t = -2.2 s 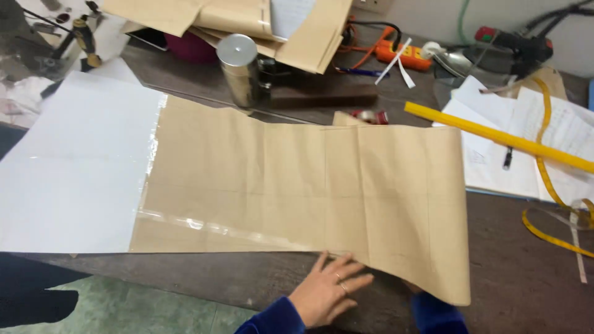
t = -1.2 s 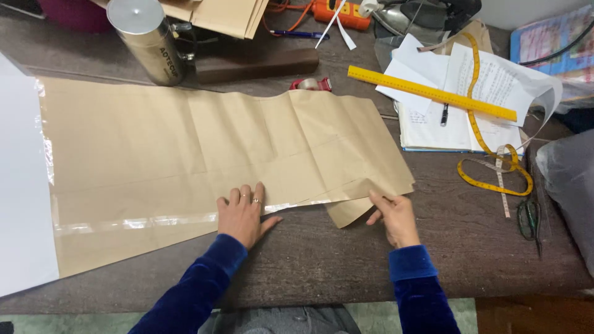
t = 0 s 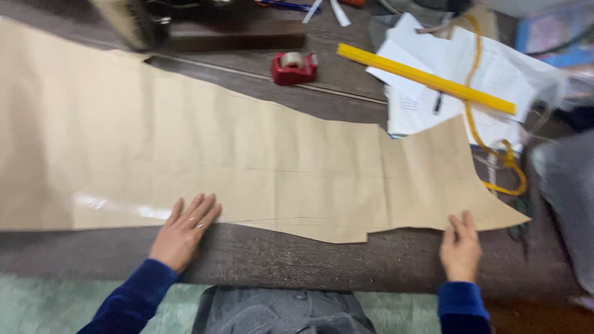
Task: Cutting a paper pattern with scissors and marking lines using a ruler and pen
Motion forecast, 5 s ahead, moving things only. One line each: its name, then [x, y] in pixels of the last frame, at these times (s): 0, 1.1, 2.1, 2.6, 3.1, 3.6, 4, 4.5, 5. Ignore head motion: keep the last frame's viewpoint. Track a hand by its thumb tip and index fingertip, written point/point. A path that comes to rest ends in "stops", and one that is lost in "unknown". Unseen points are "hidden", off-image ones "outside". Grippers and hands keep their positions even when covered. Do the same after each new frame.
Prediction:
brown paper pattern: [232, 158] [323, 177] [337, 175] [328, 180] [349, 181] [370, 185] [383, 187] [374, 187] [388, 214]
green-handled scissors: [522, 212] [522, 212] [519, 197] [524, 192] [523, 207] [515, 247] [536, 278] [542, 285] [531, 253]
left hand: [193, 231]/[219, 205] [375, 241]/[365, 210] [331, 234]/[328, 209] [402, 225]/[393, 199] [403, 229]/[396, 204] [392, 226]/[398, 207] [425, 229]/[436, 209] [425, 246]/[434, 229] [454, 274]/[448, 261]
right hand: [449, 229]/[449, 218] [513, 219]/[504, 219] [511, 215]/[529, 197] [521, 214]/[537, 196] [517, 224]/[522, 211] [529, 268]/[528, 263] [542, 288]/[554, 298] [555, 299]/[552, 303] [552, 267]/[549, 267]

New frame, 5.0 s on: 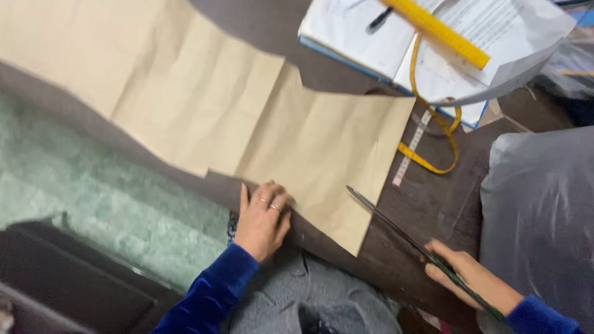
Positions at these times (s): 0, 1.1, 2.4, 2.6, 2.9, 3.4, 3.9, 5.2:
brown paper pattern: [227, 107] [280, 142] [291, 148] [293, 148] [306, 155] [314, 162] [302, 155] [294, 154]
green-handled scissors: [418, 248] [432, 269] [403, 254] [394, 256] [392, 257] stops
left hand: [289, 216]/[289, 199] [324, 233]/[301, 182] [309, 230]/[286, 174] stops
right hand: [425, 268]/[426, 268] [474, 294]/[448, 269] [434, 278]/[417, 251] [415, 277]/[405, 268] [410, 274]/[407, 271] [409, 273]/[407, 272] [408, 275]/[403, 272] [403, 274]/[402, 272]

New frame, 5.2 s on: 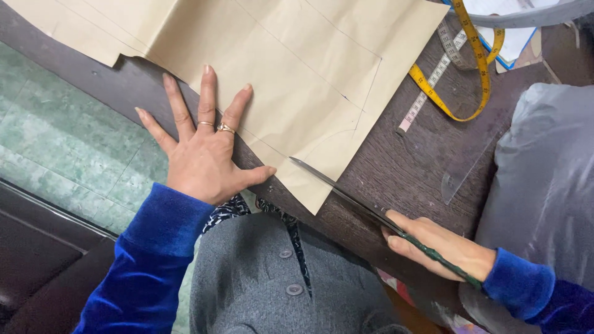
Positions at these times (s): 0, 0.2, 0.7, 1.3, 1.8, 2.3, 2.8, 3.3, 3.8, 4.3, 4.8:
brown paper pattern: [265, 56] [264, 53] [262, 52] [261, 54] [262, 54] [266, 52] [263, 51] [258, 50] [250, 47] [246, 44] [244, 44]
green-handled scissors: [379, 217] [378, 217] [380, 217] [380, 217] [381, 218] [371, 215] [371, 214] [364, 208] [358, 205] [348, 199] [346, 197]
left hand: [273, 176]/[248, 88] [273, 176]/[248, 87] [273, 176]/[249, 87] [273, 177]/[247, 88] [273, 178]/[247, 88] [272, 177]/[247, 89] [272, 174]/[247, 89] [240, 130]/[240, 120] [238, 131]/[239, 120] stops
right hand: [390, 243]/[386, 240] [390, 243]/[387, 245] [388, 242]/[390, 243] [394, 245]/[387, 219] [388, 244]/[388, 232] [380, 238]/[377, 221] [374, 235]/[384, 237] [368, 230]/[370, 229] [361, 224]/[363, 229] [349, 219]/[345, 221] [347, 217]/[357, 224]

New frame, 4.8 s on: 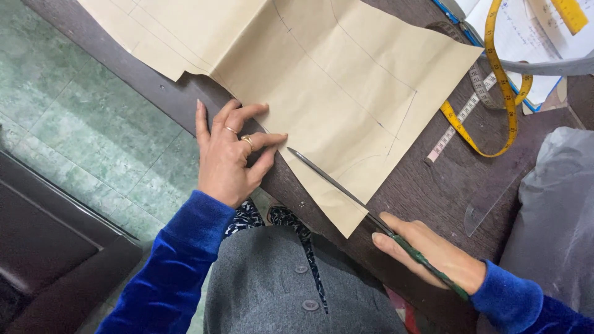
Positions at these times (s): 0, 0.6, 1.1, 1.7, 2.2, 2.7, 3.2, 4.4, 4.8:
brown paper pattern: [297, 72] [295, 65] [294, 64] [291, 52] [288, 52] [287, 50] [272, 32] [280, 49] [281, 50]
green-handled scissors: [373, 219] [370, 211] [370, 210] [363, 206] [361, 206] [354, 200] stops
left hand: [278, 146]/[283, 140] [255, 132]/[272, 119] [252, 119]/[257, 106] [250, 105]/[242, 92] [250, 106]/[242, 92] [234, 93]/[242, 91] [203, 58]/[200, 48] [245, 112]/[230, 82] [245, 112]/[230, 82]
right hand: [374, 239]/[382, 247] [370, 231]/[350, 219] [366, 229]/[349, 222] [360, 223]/[366, 236] [358, 222]/[370, 239] [351, 216]/[374, 236] [349, 218]/[372, 237] [357, 221]/[377, 243] [352, 220]/[347, 234]

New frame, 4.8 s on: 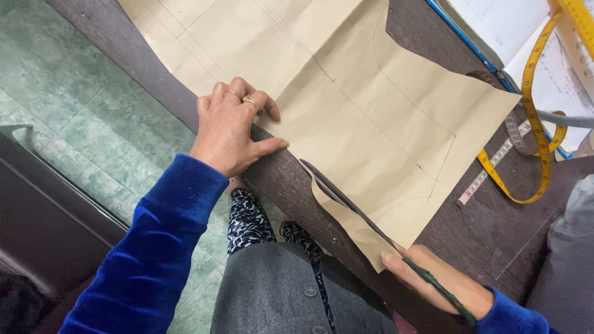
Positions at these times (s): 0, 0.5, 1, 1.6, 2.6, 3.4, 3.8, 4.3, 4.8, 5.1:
green-handled scissors: [387, 240] [387, 240] [378, 232] [378, 232] [369, 228] [367, 230] [364, 227] stops
left hand: [285, 147]/[273, 118] [286, 146]/[274, 118] [285, 145]/[274, 118] [285, 145]/[274, 118] [273, 125]/[278, 121] [288, 149]/[281, 125] [292, 138]/[289, 133] [288, 143]/[285, 137] [288, 152]/[286, 138] [287, 149]/[284, 139]
right hand: [384, 259]/[377, 270] [385, 258]/[389, 274] [376, 246]/[344, 221] [376, 246]/[348, 218] [374, 242]/[372, 267] [375, 238]/[366, 264] [363, 235]/[371, 260] stops

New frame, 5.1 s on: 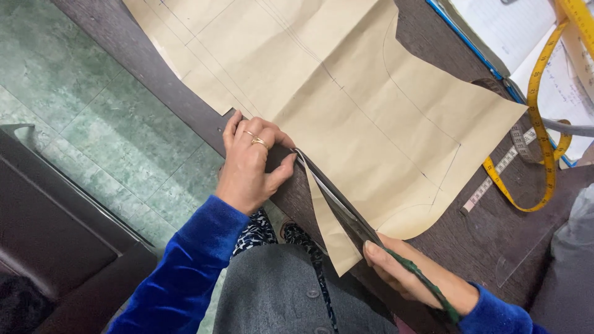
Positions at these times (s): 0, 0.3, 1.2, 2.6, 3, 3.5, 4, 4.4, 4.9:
brown paper pattern: [329, 96] [329, 97] [329, 95] [329, 89] [328, 89] [327, 88] [327, 89] [326, 87] [318, 72]
green-handled scissors: [368, 234] [369, 234] [368, 232] [373, 230] [373, 230] [371, 226] [367, 223] [366, 222] [366, 228]
left hand: [293, 156]/[290, 146] [291, 155]/[291, 152] [293, 165]/[294, 162] [278, 127]/[255, 97] [277, 127]/[267, 109] [277, 125]/[267, 108] [278, 126]/[267, 108] [277, 125]/[267, 108] [258, 127]/[282, 110]
right hand: [366, 246]/[378, 267] [366, 246]/[377, 267] [367, 243]/[381, 267] [370, 244]/[359, 259] [370, 244]/[363, 261] [369, 240]/[381, 261] [363, 237]/[341, 240] [362, 236]/[340, 239] [364, 243]/[345, 252]

